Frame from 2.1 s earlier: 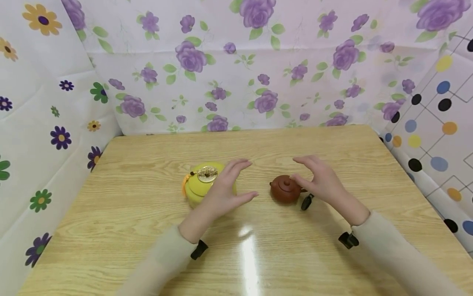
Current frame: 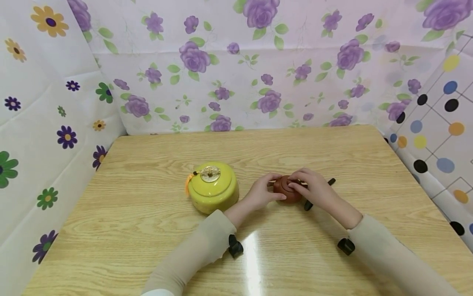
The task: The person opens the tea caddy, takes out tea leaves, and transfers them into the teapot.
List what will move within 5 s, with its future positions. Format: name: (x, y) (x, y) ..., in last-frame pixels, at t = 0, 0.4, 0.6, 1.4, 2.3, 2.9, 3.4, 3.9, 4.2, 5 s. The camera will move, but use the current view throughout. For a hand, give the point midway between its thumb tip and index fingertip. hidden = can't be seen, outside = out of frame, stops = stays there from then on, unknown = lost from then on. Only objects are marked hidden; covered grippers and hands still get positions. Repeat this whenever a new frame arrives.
small brown clay teapot lid: (290, 183) (292, 183) (293, 182) (291, 214) (289, 230) (289, 229) (289, 229) hidden hidden hidden
left hand: (280, 184) (280, 184) (280, 183) (280, 183) (278, 186) (250, 178) (211, 155) (208, 165) (211, 171) (212, 168)
right hand: (285, 182) (286, 181) (289, 180) (288, 211) (284, 225) (263, 200) (235, 177) (223, 180) stops

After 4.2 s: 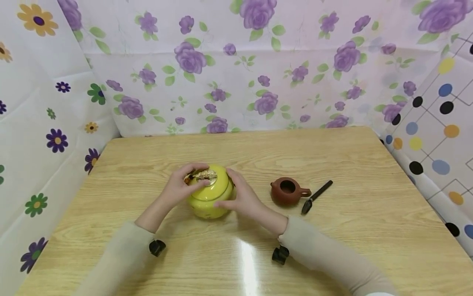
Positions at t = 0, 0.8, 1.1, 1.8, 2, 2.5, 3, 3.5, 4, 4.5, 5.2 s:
yellow tea caddy lid with tassel: (208, 181) (209, 180) (209, 179) (207, 177) (200, 175) (177, 180) (169, 190) (169, 204) (171, 212) (172, 215) (174, 219)
left hand: (207, 174) (208, 171) (207, 170) (203, 166) (197, 164) (175, 169) (164, 179) (166, 193) (168, 199) (169, 204) (171, 194)

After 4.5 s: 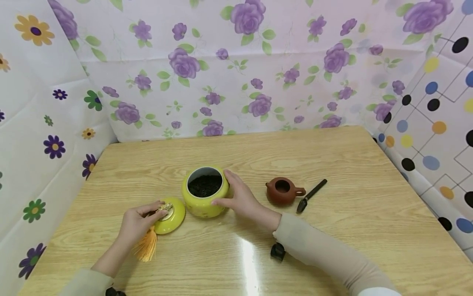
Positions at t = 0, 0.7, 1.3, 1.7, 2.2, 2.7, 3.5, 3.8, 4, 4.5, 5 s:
left hand: (166, 206) (167, 196) (176, 187) (183, 185) (191, 186) stops
right hand: (216, 184) (222, 184) (247, 179) (270, 175) (294, 178) (304, 180) (311, 190) (312, 191) (312, 193) (315, 195) (320, 194)

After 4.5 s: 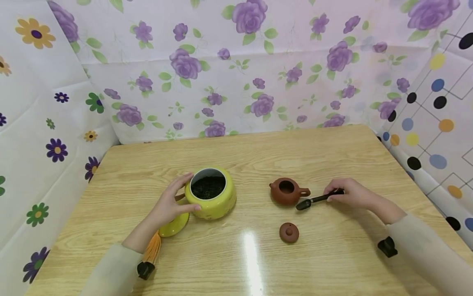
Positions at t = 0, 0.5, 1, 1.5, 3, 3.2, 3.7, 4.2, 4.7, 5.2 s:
dark long-handled tea scoop: (319, 199) (322, 196) (318, 182) (309, 176) (262, 164) (254, 162) (239, 163) (224, 166) (218, 168) (213, 170)
right hand: (320, 196) (324, 194) (321, 182) (313, 174) (274, 157) (266, 156) (246, 157) (227, 161) (218, 163) (211, 168)

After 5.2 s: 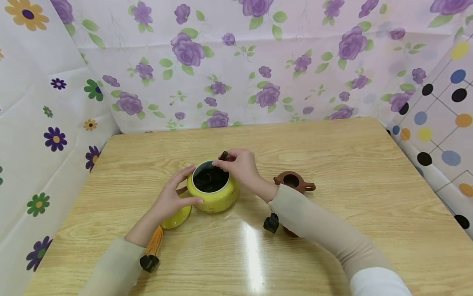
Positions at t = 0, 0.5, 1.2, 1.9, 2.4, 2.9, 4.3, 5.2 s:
dark long-handled tea scoop: (217, 166) (218, 169) (219, 171) (224, 172) (227, 171) (232, 169) (259, 173) (300, 176)
scoopful of dark tea leaves: hidden hidden (205, 184) (208, 183) (210, 181) (214, 179) (238, 182) (279, 180)
right hand: (215, 162) (215, 166) (221, 163) (229, 162) (233, 161) (238, 159) (268, 164) (308, 169)

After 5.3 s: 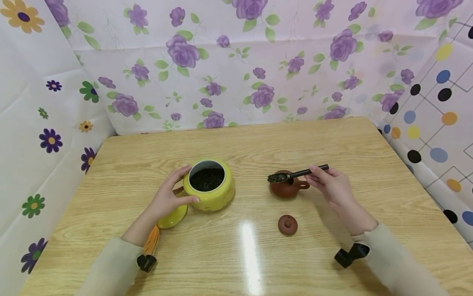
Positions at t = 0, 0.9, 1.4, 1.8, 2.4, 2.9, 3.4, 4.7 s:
dark long-handled tea scoop: (298, 173) (311, 170) (310, 167) (311, 166) (304, 164) (282, 155) (257, 152) (219, 166)
scoopful of dark tea leaves: (277, 178) (291, 175) (287, 179) hidden hidden hidden hidden hidden
right hand: (305, 167) (317, 161) (313, 158) (314, 157) (311, 155) (289, 146) (262, 141) (217, 163)

